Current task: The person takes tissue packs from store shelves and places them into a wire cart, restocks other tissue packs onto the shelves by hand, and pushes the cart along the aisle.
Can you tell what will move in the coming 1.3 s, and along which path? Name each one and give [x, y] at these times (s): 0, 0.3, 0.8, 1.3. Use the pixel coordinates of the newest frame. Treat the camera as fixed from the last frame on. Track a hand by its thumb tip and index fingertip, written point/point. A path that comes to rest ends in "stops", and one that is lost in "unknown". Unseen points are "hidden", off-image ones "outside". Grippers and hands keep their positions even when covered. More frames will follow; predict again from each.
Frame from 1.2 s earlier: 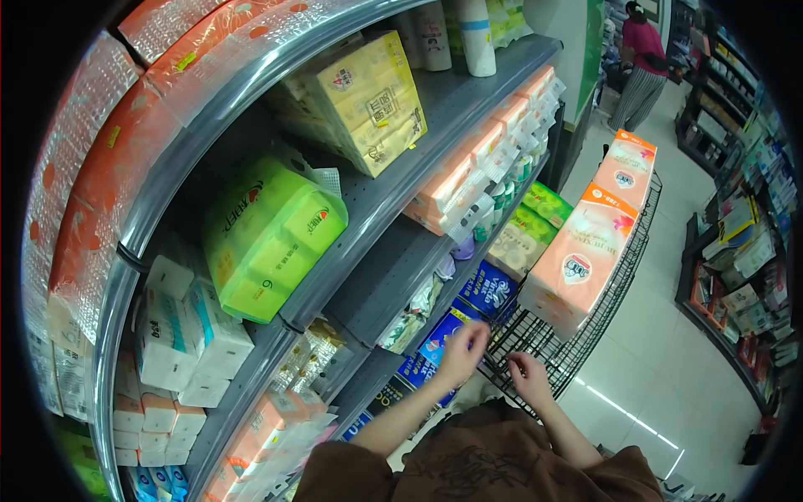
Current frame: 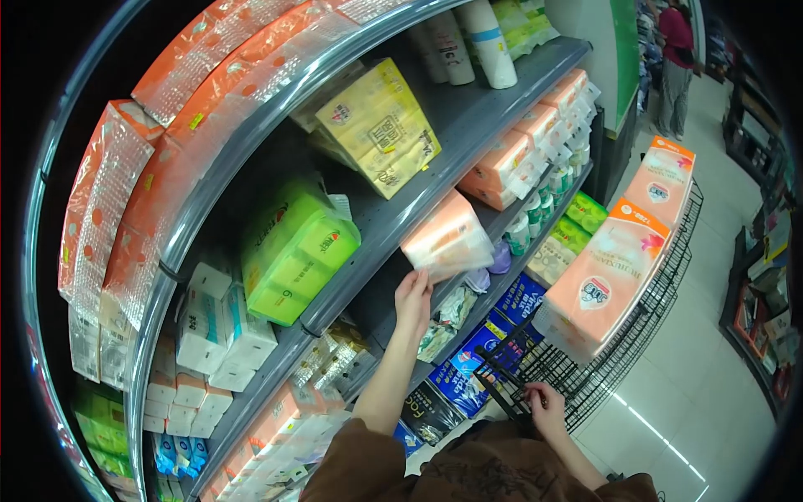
peach tissue pack with orange top: [445, 236] [414, 302] [403, 337] [411, 387]
left hand: [424, 272]/[429, 271] [400, 365]/[405, 355] [361, 385]/[380, 380] [384, 440]/[396, 425]
right hand: [534, 391]/[529, 388] [502, 345]/[500, 329] [447, 320]/[445, 323] [462, 408]/[471, 382]

